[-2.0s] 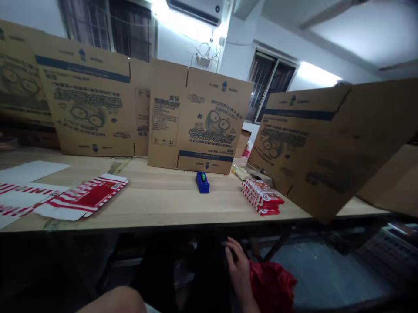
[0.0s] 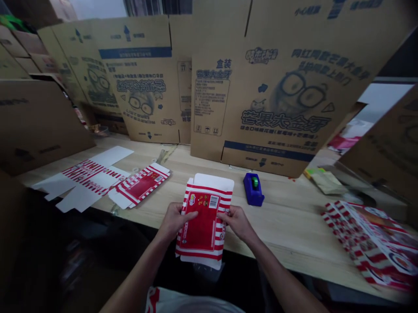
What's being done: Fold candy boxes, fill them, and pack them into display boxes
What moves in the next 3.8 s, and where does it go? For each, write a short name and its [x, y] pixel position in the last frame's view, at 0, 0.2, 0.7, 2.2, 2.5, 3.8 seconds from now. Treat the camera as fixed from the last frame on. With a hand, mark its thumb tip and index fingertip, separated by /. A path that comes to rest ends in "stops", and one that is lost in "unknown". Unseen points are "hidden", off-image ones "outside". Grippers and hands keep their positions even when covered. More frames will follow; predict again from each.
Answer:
red and white striped candy box: [204, 221] [215, 211] [212, 257] [214, 271] [214, 271] [209, 258]
left hand: [200, 211]/[198, 210] [201, 215]/[202, 218] [199, 218]/[203, 211] [207, 226]/[207, 225] [206, 227]/[205, 228] [208, 214]/[207, 216]
right hand: [216, 213]/[217, 216] [226, 209]/[226, 209] [226, 240]/[227, 238] [226, 229]/[228, 228] [227, 227]/[229, 231] unknown

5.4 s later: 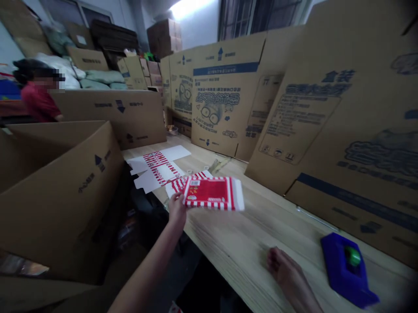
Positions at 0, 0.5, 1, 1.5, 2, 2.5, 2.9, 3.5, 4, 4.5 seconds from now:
red and white striped candy box: [211, 193] [176, 165] stops
red and white striped candy box: [186, 181] [194, 190] [193, 189] [218, 205] [254, 269] outside outside outside outside outside
left hand: [185, 191]/[183, 191] [196, 189]/[185, 171] [198, 201]/[195, 179] [223, 228]/[219, 188] [259, 259]/[252, 258] [254, 267]/[251, 240] [257, 280]/[256, 271] [258, 282]/[255, 280] [264, 283]/[258, 282] [258, 285]/[256, 285]
right hand: [274, 249]/[272, 250] [268, 255]/[267, 259] [261, 250]/[262, 257] [243, 238]/[244, 222] [287, 279]/[284, 277] outside/[278, 302] [299, 309]/[294, 296] outside/[292, 309] [295, 307]/[296, 312] outside/[301, 309]

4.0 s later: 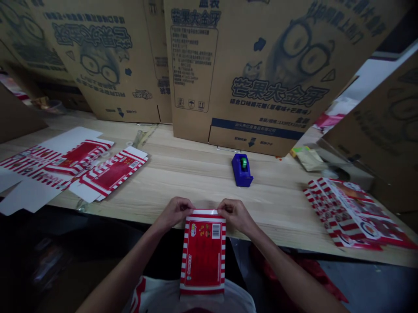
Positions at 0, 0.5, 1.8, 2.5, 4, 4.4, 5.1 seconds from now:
red and white striped candy box: [204, 254] [201, 254] [181, 232] [185, 248] [69, 148] stops
red and white striped candy box: [111, 175] [111, 175] [111, 175] [111, 175] [111, 166] [163, 181] [199, 219]
left hand: [196, 212]/[194, 214] [193, 215]/[193, 216] [196, 192]/[194, 193] [205, 210]/[206, 210] [125, 174]/[106, 153] [162, 200]/[145, 165] [183, 216]/[182, 225]
right hand: [218, 211]/[218, 213] [222, 215]/[221, 210] [242, 187]/[241, 190] [207, 219]/[208, 212] unknown

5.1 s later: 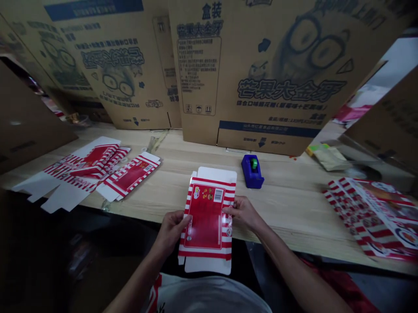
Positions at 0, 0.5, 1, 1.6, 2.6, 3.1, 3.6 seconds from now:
red and white striped candy box: [209, 220] [205, 248] [202, 250] [202, 256] [208, 248] [205, 243] [179, 238]
left hand: [193, 217]/[193, 225] [195, 217]/[195, 200] [193, 212]/[193, 204] [194, 216]/[197, 217] [194, 218]/[198, 219] [194, 208]/[191, 204] [199, 198]/[197, 199]
right hand: [223, 210]/[222, 207] [226, 220]/[228, 203] [220, 216]/[219, 208] [217, 218]/[218, 213] [263, 178]/[260, 178] [260, 173]/[260, 176] [260, 185]/[260, 188]

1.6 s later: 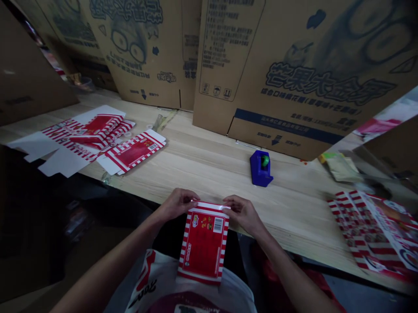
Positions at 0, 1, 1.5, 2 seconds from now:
red and white striped candy box: [204, 243] [207, 237] [205, 231] [183, 221]
left hand: [198, 204]/[200, 204] [198, 205]/[200, 206] [199, 195]/[196, 191] [207, 187]/[203, 186]
right hand: [221, 209]/[222, 204] [274, 177]/[270, 176] [271, 171]/[269, 174] [268, 183]/[267, 186]

